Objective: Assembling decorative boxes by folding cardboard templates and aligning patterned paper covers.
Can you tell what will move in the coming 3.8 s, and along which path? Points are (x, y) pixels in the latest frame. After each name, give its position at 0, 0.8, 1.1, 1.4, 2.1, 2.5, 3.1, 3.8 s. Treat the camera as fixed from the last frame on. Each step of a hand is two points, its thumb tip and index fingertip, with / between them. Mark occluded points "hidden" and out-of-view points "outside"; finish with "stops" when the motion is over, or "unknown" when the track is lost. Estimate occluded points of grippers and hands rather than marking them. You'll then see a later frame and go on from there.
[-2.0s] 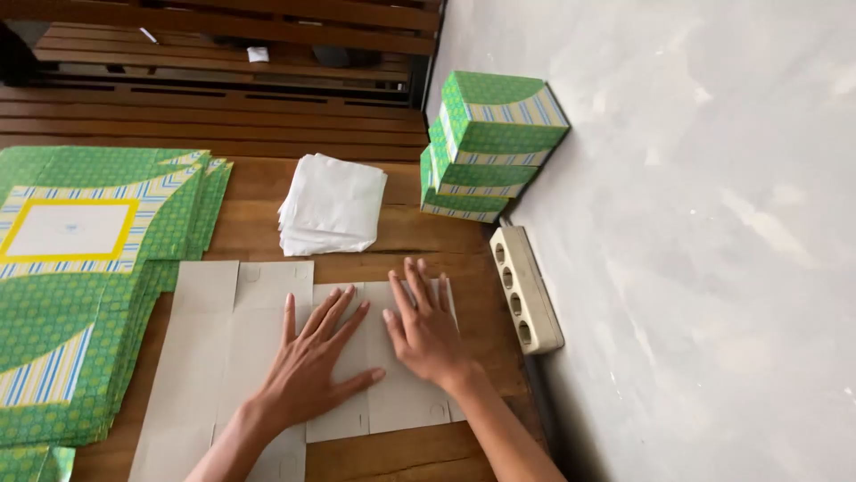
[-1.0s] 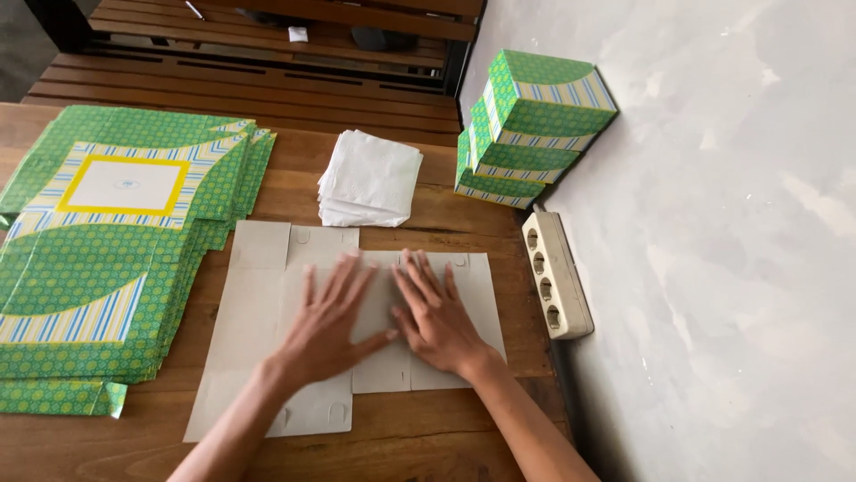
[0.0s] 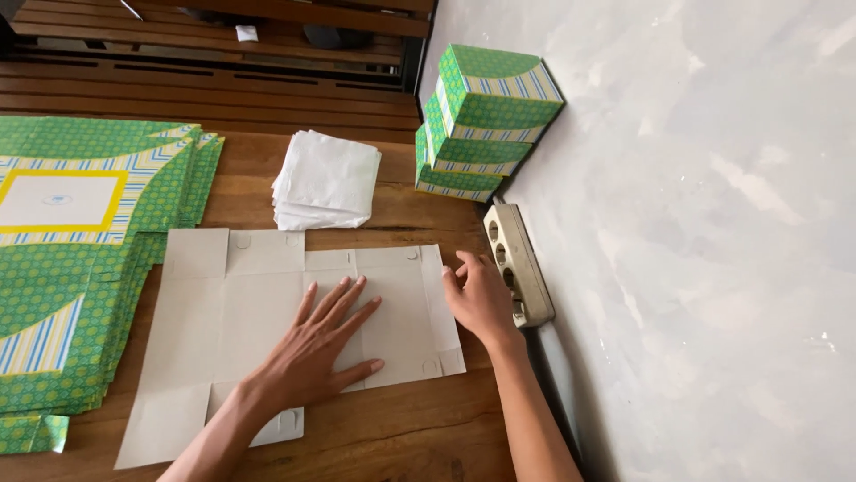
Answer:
green patterned cardboard box template with grey inside: (294, 331) (292, 358) (295, 353) (294, 360) (284, 358) stops
left hand: (381, 365)/(381, 298) (413, 393)/(407, 312) (412, 394)/(408, 311) (411, 392)/(406, 314) (422, 426)/(416, 317) (424, 399)/(420, 309) (420, 401)/(421, 307) (426, 405)/(413, 303)
right hand: (447, 271)/(457, 255) (456, 326)/(452, 314) (457, 332)/(452, 316) (459, 333)/(452, 319) (423, 357)/(409, 343) (420, 390)/(423, 345) (409, 393)/(424, 334) (400, 341)/(420, 292)

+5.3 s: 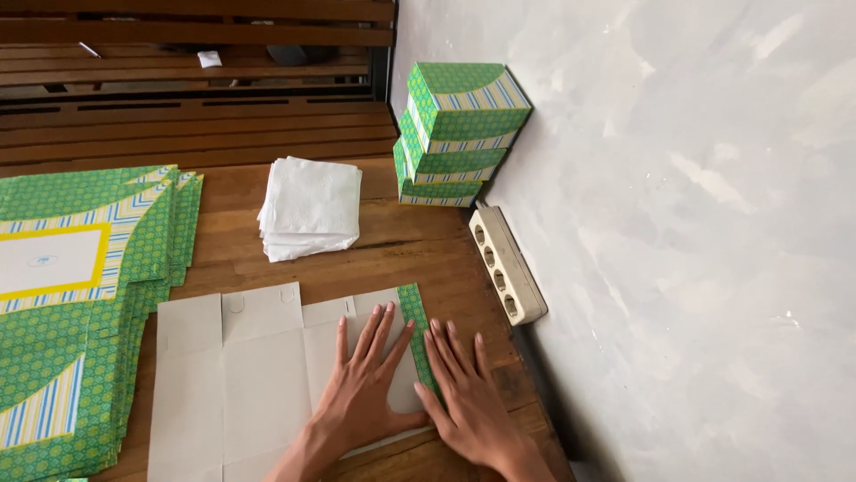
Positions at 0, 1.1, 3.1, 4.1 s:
green patterned cardboard box template with grey inside: (292, 388) (310, 394) (297, 385) (320, 379)
left hand: (434, 410)/(414, 321) (371, 386)/(372, 329) (101, 284)/(91, 267) (441, 410)/(436, 338)
right hand: (416, 387)/(425, 331) (475, 341)/(448, 338) (477, 347)/(468, 350) (474, 351)/(456, 352)

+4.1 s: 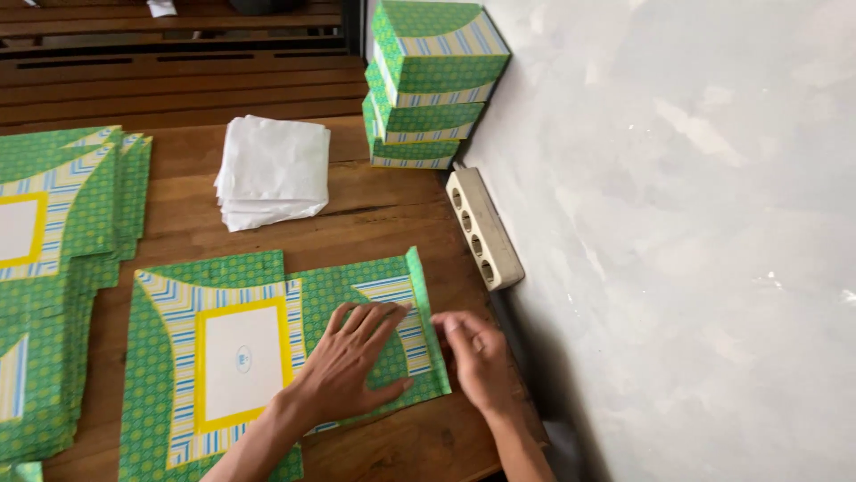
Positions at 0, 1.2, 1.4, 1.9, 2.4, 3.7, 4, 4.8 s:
left hand: (415, 380)/(410, 307) (404, 376)/(401, 302) (402, 371)/(397, 306) (406, 359)/(400, 302) stops
right hand: (449, 320)/(431, 321) (397, 318)/(406, 268) (396, 308)/(405, 260) (417, 396)/(424, 341) (392, 309)/(401, 265) (401, 316)/(407, 269) (405, 327)/(403, 280) (430, 342)/(425, 336)

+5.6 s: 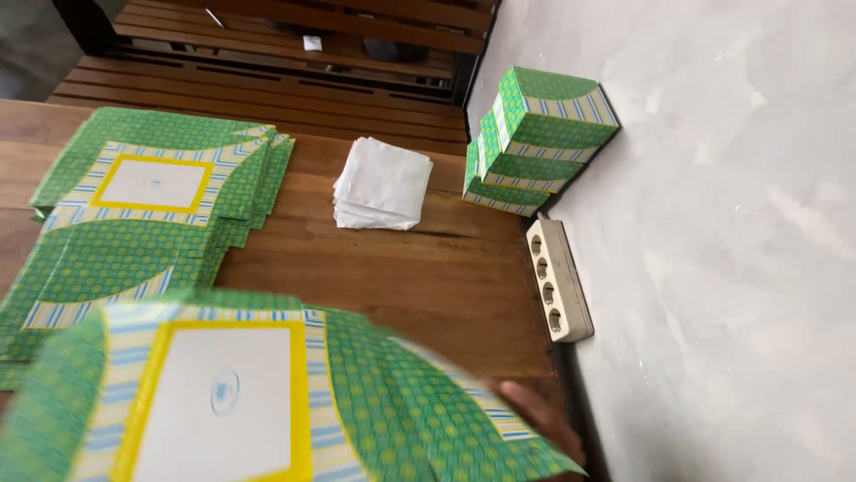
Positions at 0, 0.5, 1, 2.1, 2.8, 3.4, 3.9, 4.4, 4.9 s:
green patterned cardboard box template with grey inside: (294, 402) (373, 278) (396, 278) (386, 279) stops
left hand: (370, 285)/(360, 260) (283, 250)/(271, 240) (324, 205)/(323, 193) (421, 390)/(428, 332) stops
right hand: (500, 434)/(485, 411) (446, 421)/(467, 427) (439, 424)/(460, 420) (448, 405)/(451, 399) (430, 399)/(434, 368) (430, 377)/(444, 336) (433, 414)/(459, 366) (430, 373)/(467, 329) (428, 407)/(461, 364)

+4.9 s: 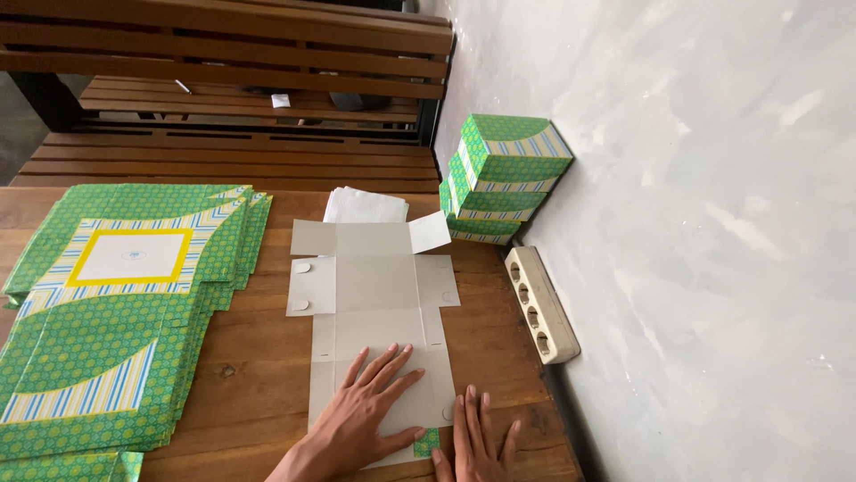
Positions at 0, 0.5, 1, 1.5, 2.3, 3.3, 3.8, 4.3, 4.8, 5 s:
left hand: (427, 430)/(425, 370) (381, 385)/(386, 357) outside/(284, 459) outside/(316, 453) (346, 436)/(348, 396) (345, 478)/(358, 376) (341, 439)/(357, 388) (341, 481)/(357, 383) (340, 435)/(358, 387) (342, 440)/(358, 386)
right hand: (431, 447)/(459, 397) (426, 450)/(406, 385) (423, 460)/(377, 404) (376, 466)/(361, 414) (377, 469)/(344, 440) (377, 454)/(346, 441) stops

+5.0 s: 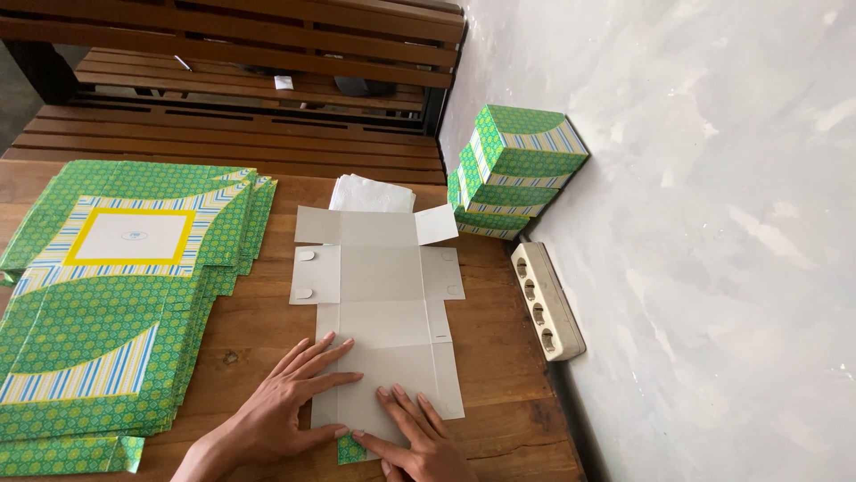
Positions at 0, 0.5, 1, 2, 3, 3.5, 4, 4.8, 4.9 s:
green patterned cardboard box template with grey inside: (384, 319) (384, 321) (383, 321) (384, 314) (387, 327) (387, 364) stops
left hand: (349, 431)/(366, 377) (348, 472)/(366, 429) (331, 460)/(335, 447) (345, 450)/(329, 444) (342, 447)/(368, 443) outside/(370, 481) outside/(440, 461) outside/(442, 455) outside/(446, 453)
right hand: (387, 446)/(354, 432) (405, 445)/(382, 436) (463, 442)/(447, 439) (437, 446)/(460, 434) (451, 445)/(451, 434) outside/(445, 463) (458, 472)/(438, 425) (456, 480)/(452, 429) outside/(449, 452)

